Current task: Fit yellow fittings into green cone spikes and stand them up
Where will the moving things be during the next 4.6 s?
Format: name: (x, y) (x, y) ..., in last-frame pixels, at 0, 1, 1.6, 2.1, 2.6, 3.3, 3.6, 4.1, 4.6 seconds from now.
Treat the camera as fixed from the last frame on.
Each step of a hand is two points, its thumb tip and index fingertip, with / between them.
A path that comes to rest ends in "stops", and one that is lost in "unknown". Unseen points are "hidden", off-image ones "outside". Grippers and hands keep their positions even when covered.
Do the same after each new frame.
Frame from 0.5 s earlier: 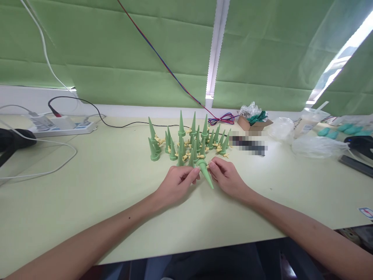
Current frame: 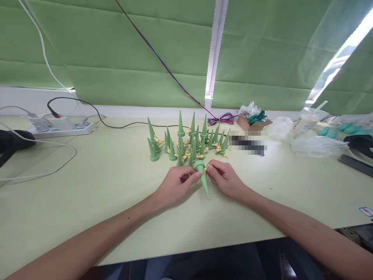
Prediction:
left hand: (201, 173)/(194, 186) (202, 180)/(201, 180) (196, 175)/(199, 174) (199, 169)/(195, 185) (203, 176)/(200, 185) (202, 180)/(205, 178) (200, 179)/(208, 174) (197, 171)/(196, 178) (202, 173)/(193, 186)
right hand: (207, 166)/(212, 177) (210, 165)/(219, 183) (210, 166)/(218, 180) (208, 167)/(214, 179) (207, 170)/(215, 180) (207, 169)/(217, 182) (208, 167)/(216, 183) (213, 160)/(219, 173) (210, 165)/(214, 178)

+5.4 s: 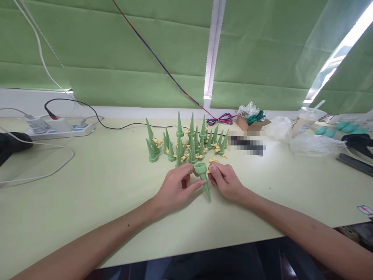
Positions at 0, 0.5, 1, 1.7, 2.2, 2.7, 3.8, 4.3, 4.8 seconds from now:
green cone spike: (203, 178) (202, 174) (202, 179) (201, 174) (199, 171) (202, 176) (202, 179) stops
left hand: (203, 181)/(194, 181) (200, 180)/(201, 176) (196, 178)/(200, 179) (200, 172)/(194, 186) (202, 177)/(199, 185) (201, 180)/(198, 184) (203, 177)/(195, 191) (202, 182)/(205, 184) (197, 178)/(201, 175)

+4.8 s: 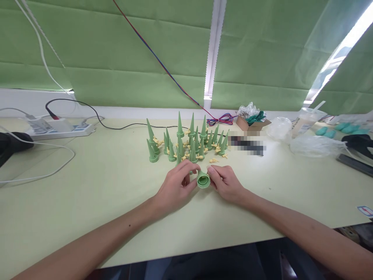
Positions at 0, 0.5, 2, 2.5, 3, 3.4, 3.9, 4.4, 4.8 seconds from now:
left hand: (197, 178)/(201, 175) (199, 170)/(196, 182) (200, 179)/(206, 173) (199, 171)/(194, 189) (204, 176)/(194, 189) (205, 181)/(196, 186) (202, 181)/(206, 180) (198, 178)/(196, 178) (199, 171)/(196, 187)

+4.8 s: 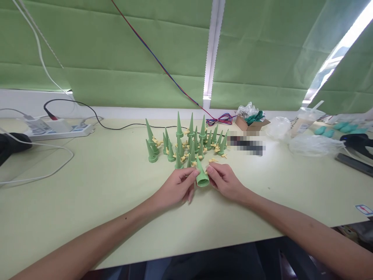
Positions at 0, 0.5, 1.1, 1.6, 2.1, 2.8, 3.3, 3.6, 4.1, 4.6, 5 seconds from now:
green cone spike: (202, 175) (200, 173) (202, 177) (197, 171) (196, 169) (198, 174) stops
yellow valve fitting: (206, 171) (206, 176) hidden hidden hidden (202, 184) (201, 185) (201, 184) (199, 183) (199, 183) (203, 181)
left hand: (199, 171)/(196, 187) (203, 180)/(202, 187) (201, 182)/(197, 187) (197, 173)/(189, 188) (196, 173)/(190, 193) (200, 174)/(192, 191) (199, 174)/(194, 191) (200, 174)/(196, 190) (200, 173)/(197, 187) (200, 173)/(193, 187) (200, 173)/(193, 182)
right hand: (207, 167)/(215, 183) (206, 171)/(216, 184) (205, 169)/(217, 183) (202, 172)/(215, 183) (201, 177)/(216, 186) (200, 186)/(209, 194) (198, 185)/(207, 192) (196, 187)/(206, 192) (194, 191)/(206, 193) (194, 189)/(207, 193) (201, 174)/(211, 181)

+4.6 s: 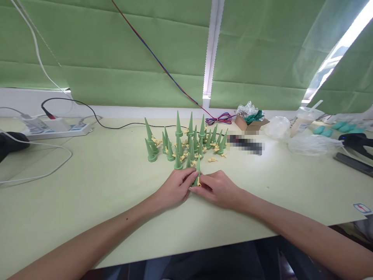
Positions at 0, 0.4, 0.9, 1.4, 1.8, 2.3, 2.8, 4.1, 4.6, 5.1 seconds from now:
yellow valve fitting: (199, 182) (202, 180) (204, 180) (204, 181) (202, 176) (200, 173) (198, 172) (199, 172) (199, 173) (202, 173)
small yellow plug: (210, 161) (210, 161) (211, 160) (214, 161) (211, 161) (208, 164) (205, 165) (202, 167) (200, 169) (203, 169)
left hand: (199, 173)/(192, 186) (200, 172)/(193, 181) (200, 177)/(196, 178) (200, 181)/(199, 179) (200, 179)/(194, 180) (198, 177)/(191, 179) (196, 175)/(190, 177) (197, 175)/(192, 177) stops
right hand: (193, 189)/(206, 192) (201, 173)/(210, 180) (210, 161)/(208, 160) (210, 162)/(211, 164) (210, 162)/(210, 165) (207, 165)/(208, 165) (206, 161)/(208, 165) (202, 167)/(203, 171) (202, 169)/(204, 173) (203, 164)/(210, 177)

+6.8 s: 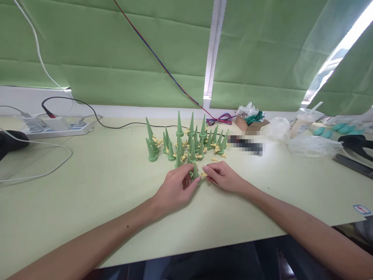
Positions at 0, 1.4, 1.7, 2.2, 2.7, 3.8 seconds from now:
right hand: (203, 167)/(214, 181) (203, 167)/(211, 181) (202, 170)/(202, 171) (202, 168)/(213, 179) (202, 171)/(201, 171) (202, 172)/(206, 178)

